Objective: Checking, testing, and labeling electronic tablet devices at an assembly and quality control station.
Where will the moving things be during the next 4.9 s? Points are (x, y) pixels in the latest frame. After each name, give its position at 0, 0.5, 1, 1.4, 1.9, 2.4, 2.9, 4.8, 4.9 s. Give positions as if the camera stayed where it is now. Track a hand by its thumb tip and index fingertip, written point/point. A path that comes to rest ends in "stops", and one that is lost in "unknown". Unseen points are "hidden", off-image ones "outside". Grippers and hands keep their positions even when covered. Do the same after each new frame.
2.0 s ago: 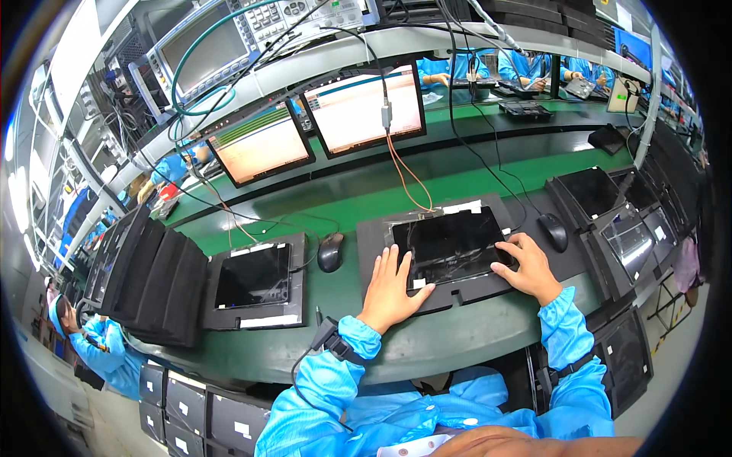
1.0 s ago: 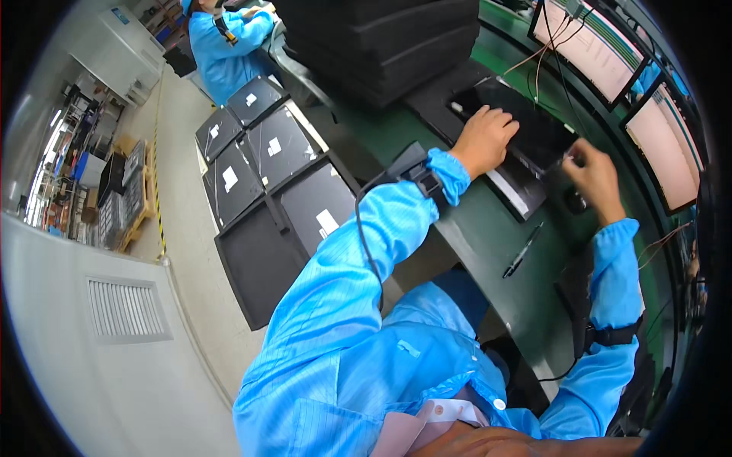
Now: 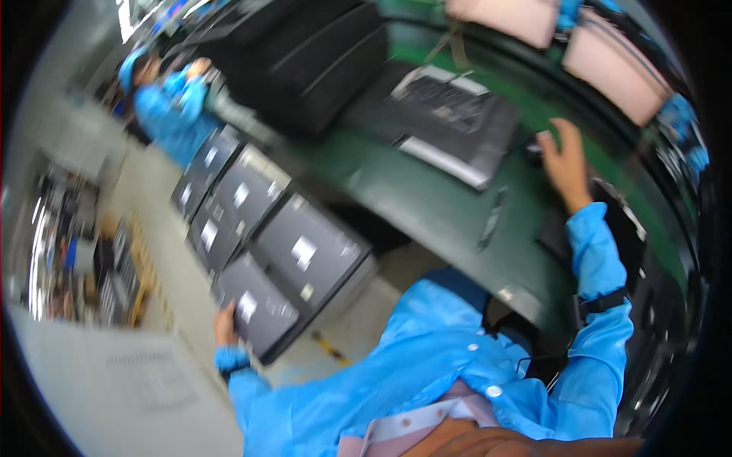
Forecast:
black tablet in protective film: (256, 304) (256, 302) (257, 299) (257, 295) (257, 295) (257, 295) (257, 295) (207, 252) (205, 245)
black pen: (492, 218) (492, 218) (492, 218) (492, 218) (492, 218) (419, 248) (332, 242) (311, 179) (292, 180)
black foam tray with tablets: (288, 274) (288, 274) (288, 274) (288, 274) (288, 274) (291, 270) (302, 273) (235, 223) (225, 218)
left hand: (232, 301)/(232, 297) (407, 223)/(412, 214) (536, 277)/(546, 275) (543, 276)/(550, 273) (550, 293)/(561, 291) (243, 299)/(221, 300) (251, 309)/(241, 312) (192, 264)/(191, 268) (193, 257)/(190, 259)
right hand: (545, 138)/(555, 123) (645, 303)/(658, 300) (655, 323)/(668, 330) (638, 312)/(645, 307) (534, 249)/(525, 225) (405, 247)/(398, 236) (318, 246)/(320, 250) (298, 187)/(305, 169) (279, 187)/(283, 170)

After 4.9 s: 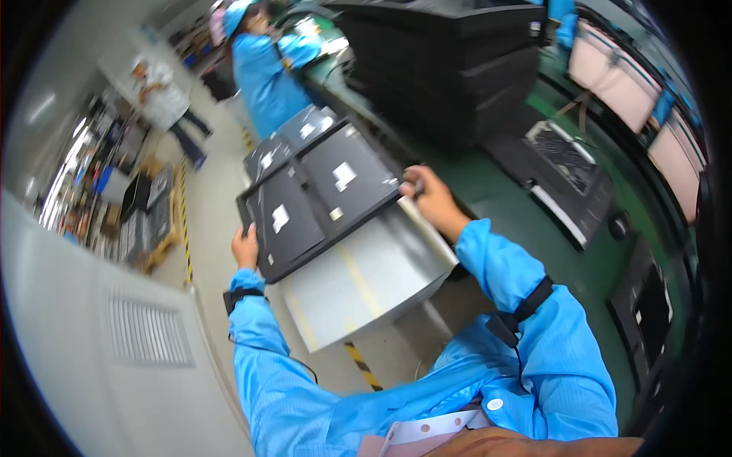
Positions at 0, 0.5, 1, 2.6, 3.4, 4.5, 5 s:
black pen: (416, 186) (565, 272) (604, 270) stops
black foam tray with tablets: (317, 198) (336, 186) stops
black foam tray: hidden hidden outside (592, 284) (395, 279) (372, 257) (392, 252)
left hand: (254, 225)/(247, 225) (435, 226)/(436, 213) (582, 303)/(589, 295) (540, 339)/(551, 317) (399, 297)/(407, 287) (377, 268)/(385, 256) (370, 286)/(387, 295)
right hand: (401, 189)/(406, 172) (569, 281)/(572, 261) (578, 427)/(587, 423) (628, 367)/(639, 342) (559, 366)/(561, 356) (558, 361)/(560, 352) (554, 367)/(557, 358)

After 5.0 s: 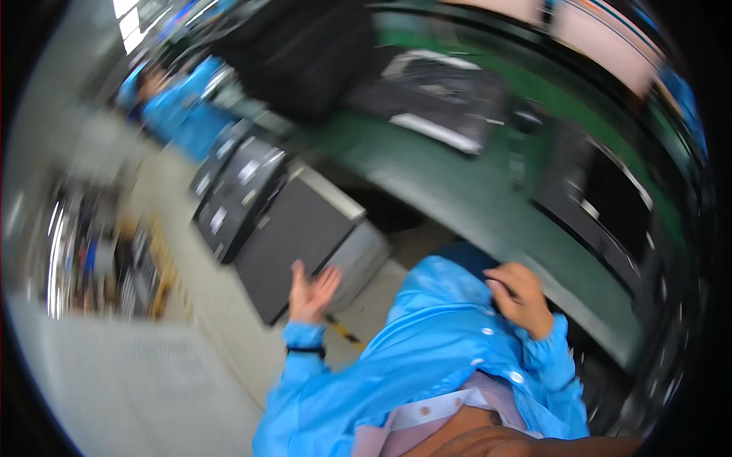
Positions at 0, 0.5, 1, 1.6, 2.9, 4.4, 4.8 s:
black tablet in protective film: hidden hidden (678, 199) (678, 182) (699, 211) (680, 287) (690, 278)
black tablet in protective film: hidden hidden (698, 241) (697, 236) hidden (658, 369) (668, 364)
black foam tray with tablets: hidden hidden (689, 220) (687, 211) hidden (665, 328) (676, 322)
left hand: (296, 263)/(323, 267) (452, 228)/(459, 228) (485, 223)/(482, 224) (460, 229)/(456, 227) (463, 220)/(464, 219) (490, 218)/(487, 218) (498, 223)/(497, 223)
right hand: (492, 286)/(490, 275) (648, 271)/(646, 255) (686, 219)/(681, 223) (687, 207)/(682, 209) (698, 223)/(697, 229) unknown

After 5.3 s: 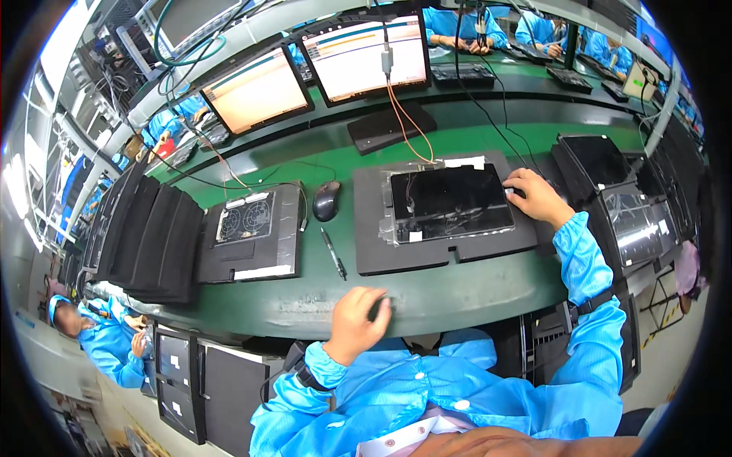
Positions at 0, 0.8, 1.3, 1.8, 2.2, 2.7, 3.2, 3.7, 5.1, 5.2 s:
black tablet in protective film: (452, 203) (453, 201) (222, 318) (226, 391) (232, 380) stops
black tablet in protective film: (597, 160) (597, 160) (597, 160) (597, 160) (597, 160) (597, 156) (455, 254) (331, 270) (312, 270) (311, 270)
black cable with white plug: (509, 191) (517, 188) (511, 196) (505, 204) (505, 204) (505, 204) (505, 204) (460, 248) (373, 270) (371, 269)
left hand: (385, 301)/(383, 293) (468, 239)/(459, 196) (253, 342)/(247, 331) (210, 391)/(196, 398) (336, 319)/(335, 312) (417, 306)/(419, 298) (397, 247)/(445, 253) (330, 307)/(339, 287) unknown
right hand: (511, 195)/(506, 184) (516, 193)/(514, 186) (543, 165)/(543, 144) (533, 186)/(546, 166) (545, 192)/(553, 178) (583, 162)/(587, 159) (514, 261)/(508, 254) (464, 248)/(463, 242) (390, 278)/(386, 267) (384, 276)/(380, 263)

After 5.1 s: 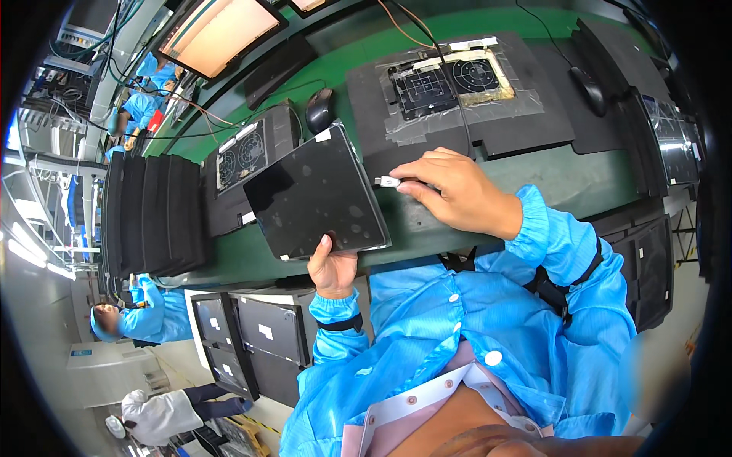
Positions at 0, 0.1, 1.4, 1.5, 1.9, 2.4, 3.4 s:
black tablet in protective film: (320, 194) (319, 194) (451, 122) (483, 106) (471, 89) (467, 91) (461, 89)
black cable with white plug: (388, 182) (384, 181) (542, 95) (565, 86) (539, 75) stops
right hand: (408, 189)/(402, 176) (401, 188)/(393, 173) (532, 106)/(519, 103) (555, 95)/(544, 94) (529, 74)/(521, 82) (535, 127)/(534, 101) (531, 113)/(537, 88)

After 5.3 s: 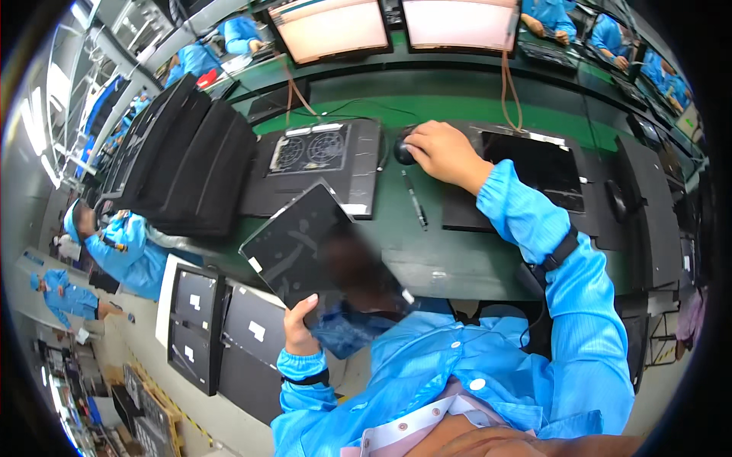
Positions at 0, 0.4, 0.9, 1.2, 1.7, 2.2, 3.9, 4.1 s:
black tablet in protective film: (326, 265) (294, 259) (278, 225) (283, 227) (289, 197) (298, 156) (301, 170) (301, 170)
black pen: (414, 200) (414, 200) (414, 200) (414, 200) (414, 200) (414, 200) (319, 264) (284, 306)
black USB cable: (381, 165) (377, 165) (337, 216) (341, 215) (351, 183) hidden hidden hidden
left hand: (317, 294)/(320, 272) (269, 280)/(275, 272) (280, 247)/(281, 242) (285, 250)/(294, 237) (302, 205)/(309, 199) (312, 167)/(322, 160) (289, 372)/(249, 359) (299, 366)/(260, 356)
right hand: (413, 158)/(407, 146) (387, 159)/(379, 155) (360, 223)/(355, 208) (360, 223)/(357, 210) (358, 208)/(351, 185) (349, 180)/(345, 158) (329, 286)/(312, 273) (271, 311)/(268, 302)

